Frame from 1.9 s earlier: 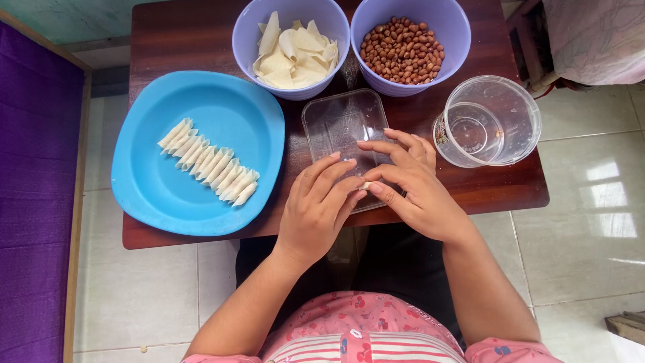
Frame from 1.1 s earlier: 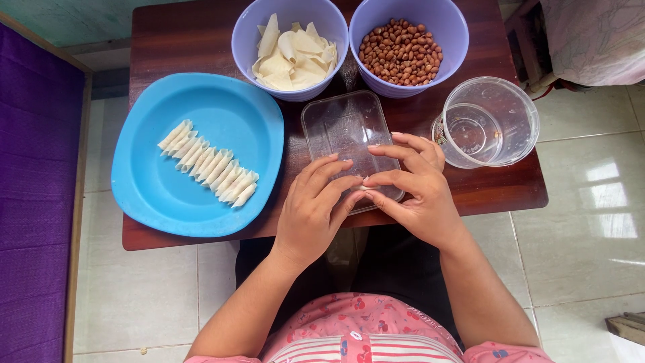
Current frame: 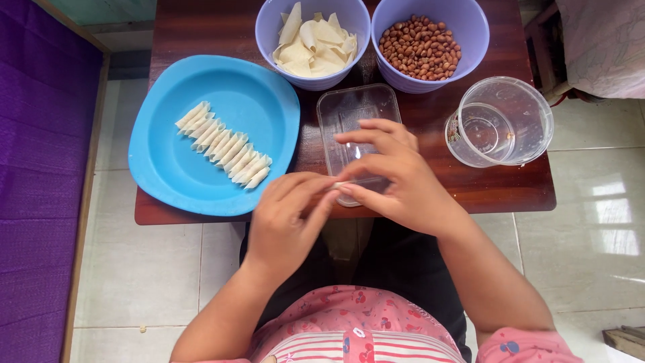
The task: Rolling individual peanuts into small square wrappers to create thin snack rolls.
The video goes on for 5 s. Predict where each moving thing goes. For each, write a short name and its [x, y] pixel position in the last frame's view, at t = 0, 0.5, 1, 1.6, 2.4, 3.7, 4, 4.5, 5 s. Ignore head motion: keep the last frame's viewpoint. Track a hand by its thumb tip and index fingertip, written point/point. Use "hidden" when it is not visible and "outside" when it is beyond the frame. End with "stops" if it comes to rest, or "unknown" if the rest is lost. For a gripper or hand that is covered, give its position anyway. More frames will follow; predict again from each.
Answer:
rolled white wrapper snack: [337, 186] [229, 171] [233, 166] [237, 166] hidden hidden hidden hidden hidden
small square white wrapper: hidden hidden hidden hidden hidden [338, 62] [373, 147] [377, 145] [383, 155]
left hand: [335, 192]/[338, 182] [233, 174]/[229, 170] [235, 170]/[231, 172] [237, 167]/[234, 171] [273, 54]/[276, 44] [339, 74]/[340, 50] [371, 144]/[369, 113] [366, 152]/[366, 120] [376, 158]/[373, 142]
right hand: [341, 188]/[343, 181] [234, 170]/[240, 168] [239, 167]/[246, 165] [240, 167]/[243, 164] [310, 58]/[323, 60] [354, 48]/[355, 37] [380, 149]/[378, 140] [384, 158]/[384, 140] [394, 153]/[393, 143]

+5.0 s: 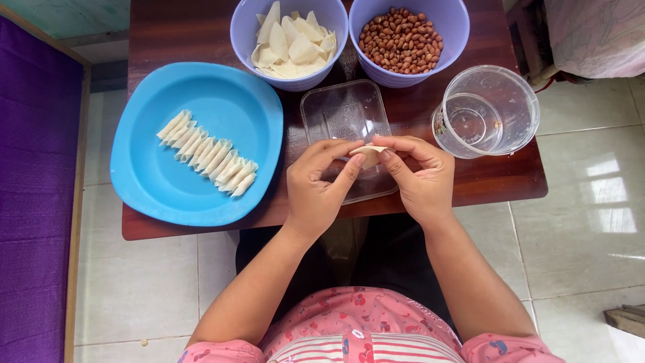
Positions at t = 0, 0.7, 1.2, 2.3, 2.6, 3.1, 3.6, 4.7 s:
left hand: [362, 156]/[358, 140] [360, 157]/[355, 141] [359, 155]/[354, 140] [335, 147]/[336, 142] [370, 169]/[368, 161] [363, 159]/[357, 150] [364, 162]/[356, 150] [359, 161]/[362, 152]
right hand: [381, 150]/[379, 140] [365, 158]/[365, 142] [366, 158]/[363, 143] [366, 158]/[359, 151] [374, 156]/[373, 144] [371, 162]/[367, 155] [367, 162]/[366, 154] [372, 160]/[370, 159]

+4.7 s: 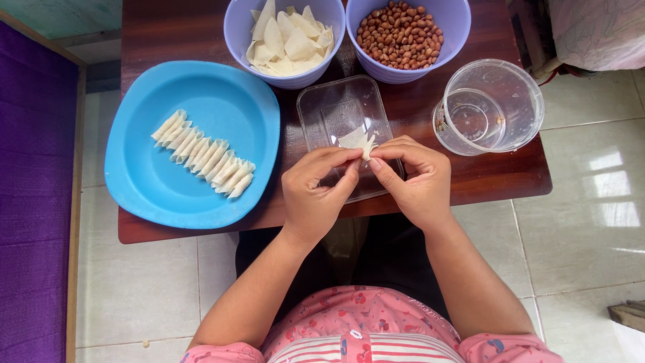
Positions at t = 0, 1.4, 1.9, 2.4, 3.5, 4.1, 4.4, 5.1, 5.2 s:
small square white wrapper: [368, 148] [389, 139] [350, 152] [347, 159] [347, 148] [331, 98] [316, 40] [369, 160] [367, 159]
small square white wrapper: hidden [325, 133] [301, 80] [271, 13] hidden hidden hidden hidden hidden
left hand: [357, 160]/[360, 151] [310, 139]/[316, 134] [352, 166]/[353, 160] [268, 32]/[280, 41] [342, 164]/[325, 110] [313, 93]/[335, 90] [274, 15]/outside [361, 162]/[367, 153] [355, 160]/[363, 156]
right hand: [370, 159]/[369, 158] [404, 141]/[401, 141] [361, 162]/[359, 155] [365, 141]/[359, 132] [355, 147]/[356, 126] [345, 93]/[333, 84] [327, 37]/[309, 14] [375, 162]/[374, 152] [378, 162]/[376, 160]

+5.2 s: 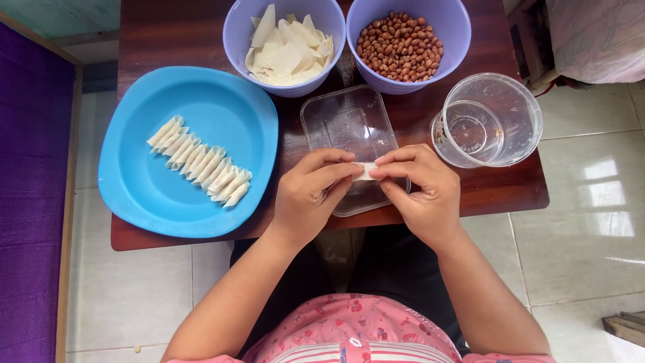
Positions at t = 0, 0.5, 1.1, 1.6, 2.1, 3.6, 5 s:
small square white wrapper: [366, 171] [367, 179] [360, 166] [351, 172] [358, 175] [354, 166] [352, 170]
left hand: [353, 171]/[361, 168] [359, 177]/[364, 174] [356, 181]/[357, 149] [346, 194]/[350, 171] [374, 81]/[369, 96] [353, 192]/[353, 176] [352, 188]/[350, 183]
right hand: [376, 175]/[374, 173] [377, 178]/[377, 178] [366, 166]/[371, 136] [361, 173]/[354, 167] [437, 48]/[433, 41] [362, 180]/[359, 173] [362, 180]/[358, 171]

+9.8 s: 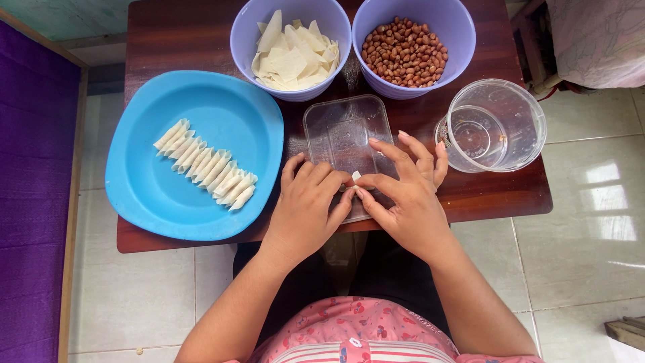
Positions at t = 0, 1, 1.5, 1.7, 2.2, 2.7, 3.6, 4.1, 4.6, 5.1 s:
right hand: [358, 190]/[359, 186] [358, 185]/[358, 182] [357, 187]/[359, 182] [357, 189]/[359, 182] [439, 187]/[439, 170] [452, 170]/[478, 164] [380, 188]/[367, 178] [370, 190]/[359, 185] [368, 187]/[361, 178] [359, 192]/[359, 186]

